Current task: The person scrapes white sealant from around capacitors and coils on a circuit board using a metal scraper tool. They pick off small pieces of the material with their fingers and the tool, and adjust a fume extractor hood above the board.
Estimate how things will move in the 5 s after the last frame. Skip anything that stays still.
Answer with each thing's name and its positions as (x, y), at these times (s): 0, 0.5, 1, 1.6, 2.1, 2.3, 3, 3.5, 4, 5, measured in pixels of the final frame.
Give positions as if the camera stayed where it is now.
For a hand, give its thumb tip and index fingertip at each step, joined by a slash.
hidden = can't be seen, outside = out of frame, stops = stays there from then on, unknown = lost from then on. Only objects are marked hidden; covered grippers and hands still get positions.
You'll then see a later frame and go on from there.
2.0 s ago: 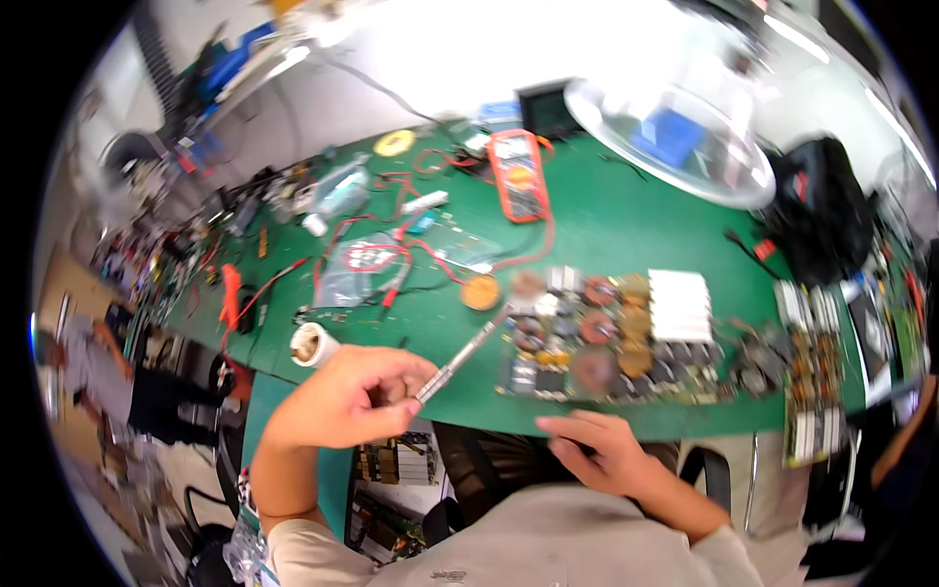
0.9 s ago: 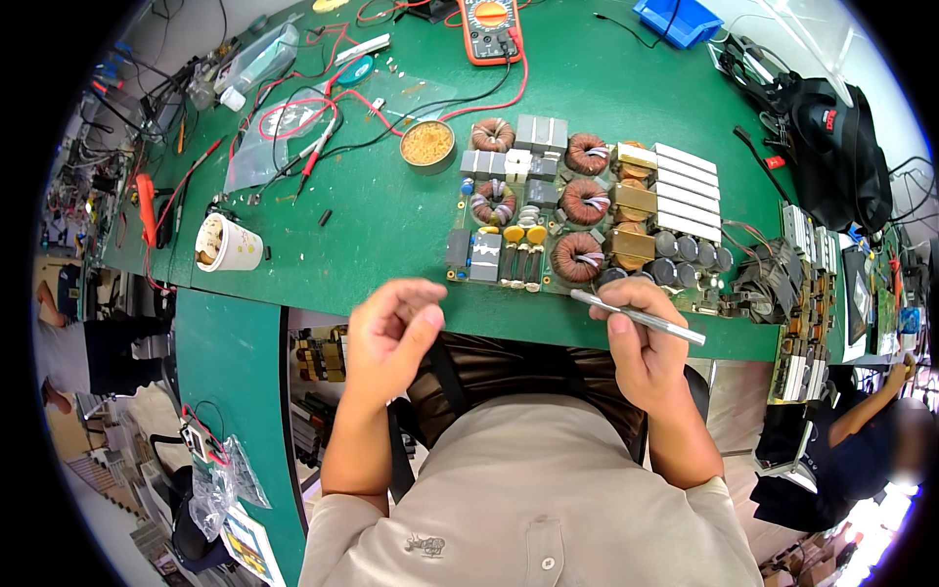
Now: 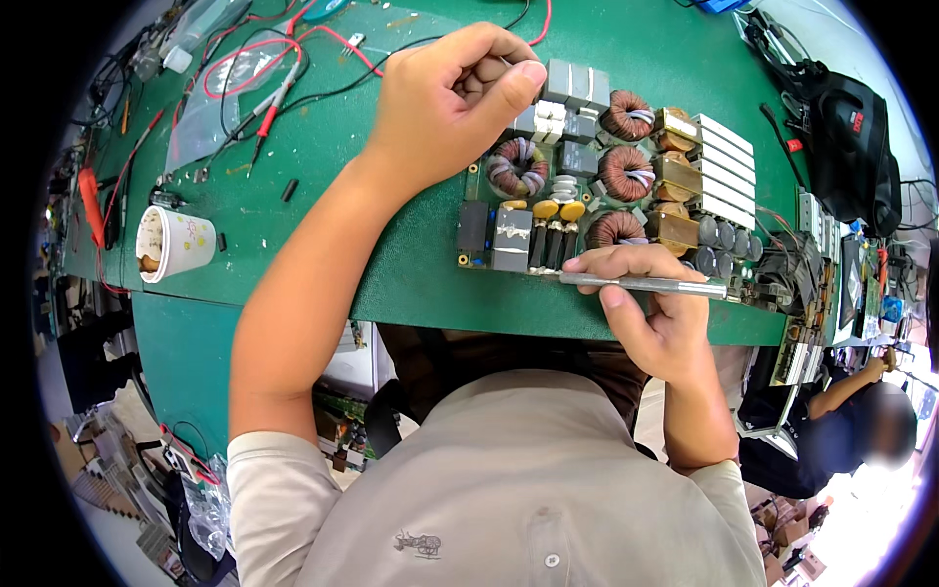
silver metal scraper tool: (640, 283) (651, 293) (635, 279) (631, 276) (628, 279) (628, 272) (616, 337) (636, 288) (633, 282) (632, 299)
left hand: (536, 78)/(528, 69) (539, 113)/(529, 108) (545, 105)/(531, 99) (546, 110)/(536, 103) (558, 117)/(546, 113) stops
right hand: (599, 288)/(597, 271) (601, 293)/(608, 280) (585, 283)/(592, 270) (576, 288)/(578, 267) (572, 289)/(572, 270) (576, 286)/(572, 269) (576, 336)/(560, 316) (588, 295)/(585, 278) (581, 290)/(580, 274) (582, 306)/(578, 285)

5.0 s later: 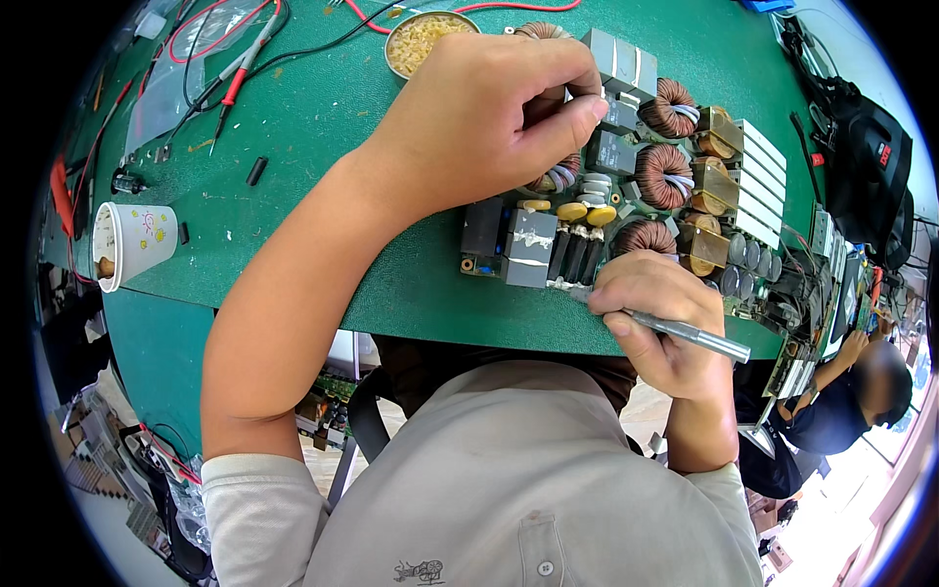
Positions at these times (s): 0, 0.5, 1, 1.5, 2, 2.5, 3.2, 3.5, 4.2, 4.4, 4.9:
silver metal scraper tool: (657, 323) (639, 334) (649, 334) (659, 324) (646, 303) (643, 305) (655, 320) (648, 317) (634, 325) (631, 326) (647, 322)
right hand: (599, 323)/(599, 302) (582, 322)/(580, 303) (593, 325)/(592, 309) (599, 316)/(600, 299) (588, 307)/(585, 287) (585, 309)/(584, 288) (596, 312)/(595, 294) (589, 315)/(587, 293) (582, 314)/(578, 296) (583, 314)/(577, 295) (589, 314)/(589, 298)

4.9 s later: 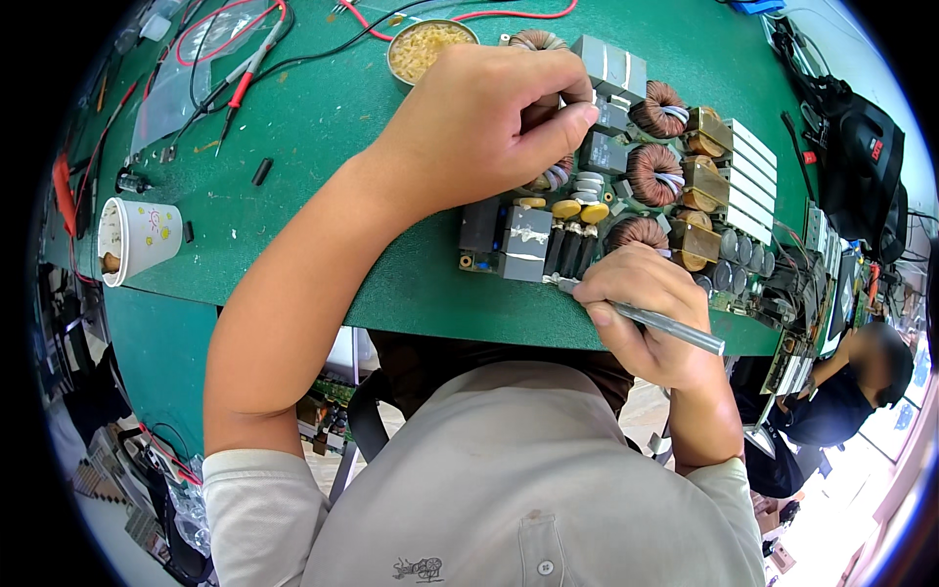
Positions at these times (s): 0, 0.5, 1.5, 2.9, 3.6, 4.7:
silver metal scraper tool: (641, 316) (657, 312) (627, 308) (648, 299) (627, 305) (637, 342)
right hand: (584, 309)/(584, 292) (587, 310)/(600, 292) (557, 300)/(574, 285) (586, 296)/(592, 281) (572, 301)/(573, 281) (598, 332)/(600, 316)

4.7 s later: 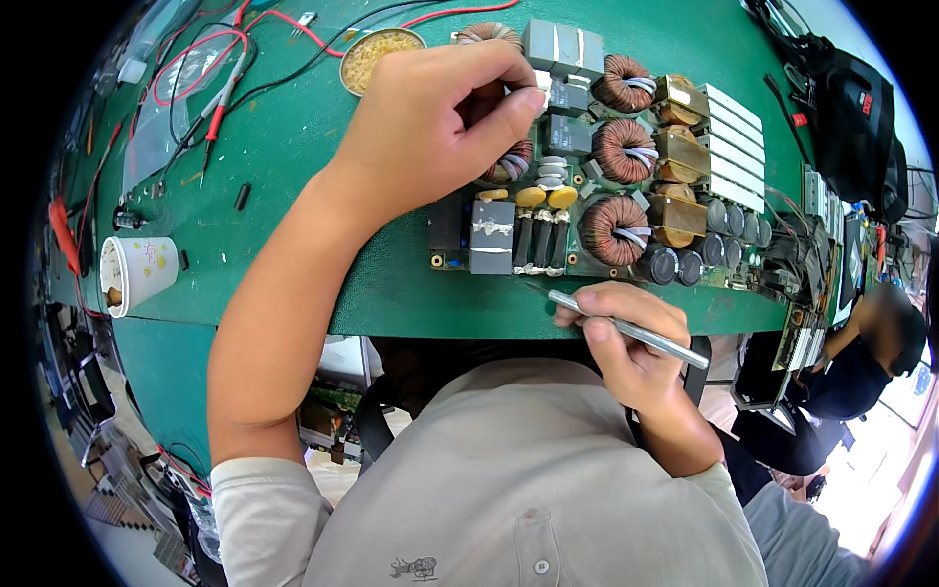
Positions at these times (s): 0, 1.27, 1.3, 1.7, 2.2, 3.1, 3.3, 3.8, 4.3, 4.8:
silver metal scraper tool: (625, 327) (617, 324) (628, 321) (651, 320) (651, 304) (612, 279) (610, 293) (646, 297) (620, 269) (612, 296)
right hand: (583, 320)/(583, 304) (568, 323)/(567, 302) (575, 324)/(575, 304) (587, 317)/(585, 293) (588, 301)/(584, 277) (567, 294)/(563, 271) (566, 300)/(562, 277) (588, 302)/(581, 280) (580, 290)/(568, 271) (563, 303)/(561, 277)

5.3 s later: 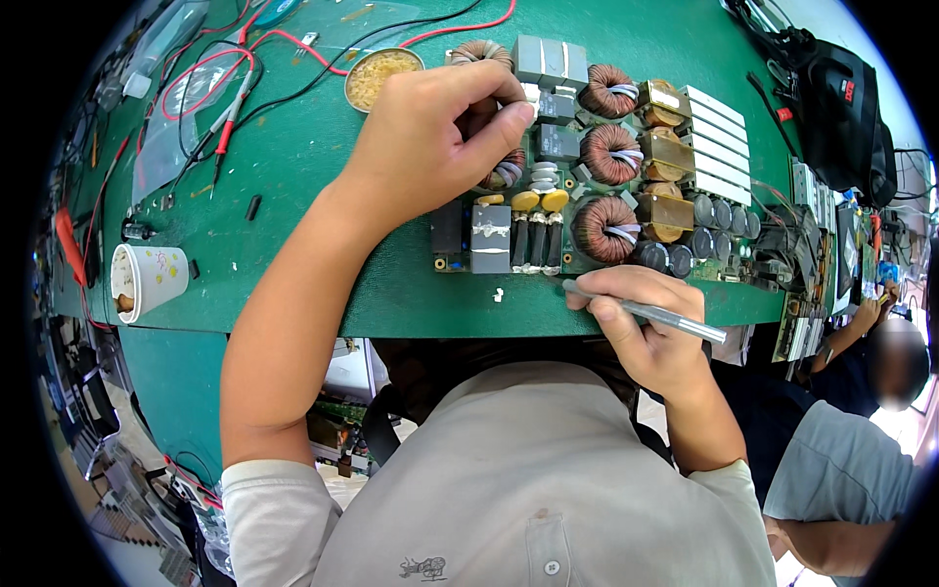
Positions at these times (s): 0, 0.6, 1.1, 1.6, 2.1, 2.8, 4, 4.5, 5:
silver metal scraper tool: (640, 310) (626, 312) (621, 326) (628, 324) (620, 312) (619, 310) (600, 311) (597, 315) (590, 314)
right hand: (581, 302)/(580, 286) (581, 302)/(574, 285) (571, 316)/(568, 294) (583, 315)/(573, 291) (560, 303)/(565, 282) (566, 305)/(570, 281) (604, 324)/(622, 306) (598, 326)/(610, 305) (592, 327)/(604, 307)

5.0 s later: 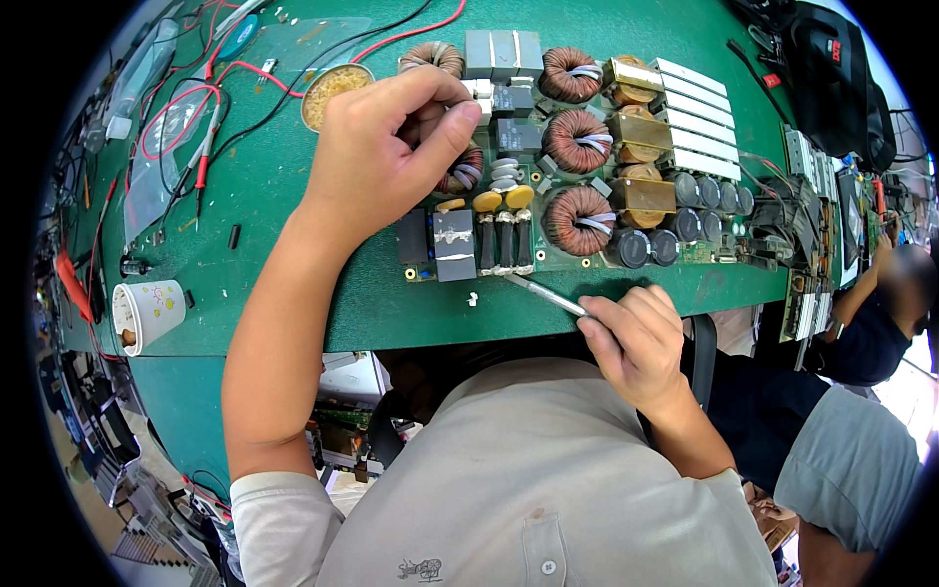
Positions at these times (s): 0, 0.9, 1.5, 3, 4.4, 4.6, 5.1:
silver metal scraper tool: (577, 310) (567, 299) (570, 304) (600, 253) (553, 264) (553, 279) (562, 260)
left hand: (468, 113)/(457, 109) (474, 115)/(464, 108) (481, 121)/(471, 110) (491, 119)/(481, 108) stops
right hand: (580, 322)/(590, 302) (565, 308)/(571, 291) (570, 314)/(570, 291) (573, 263)/(563, 243) (521, 277)/(512, 258) (520, 280)/(509, 264) (515, 270)/(518, 257)

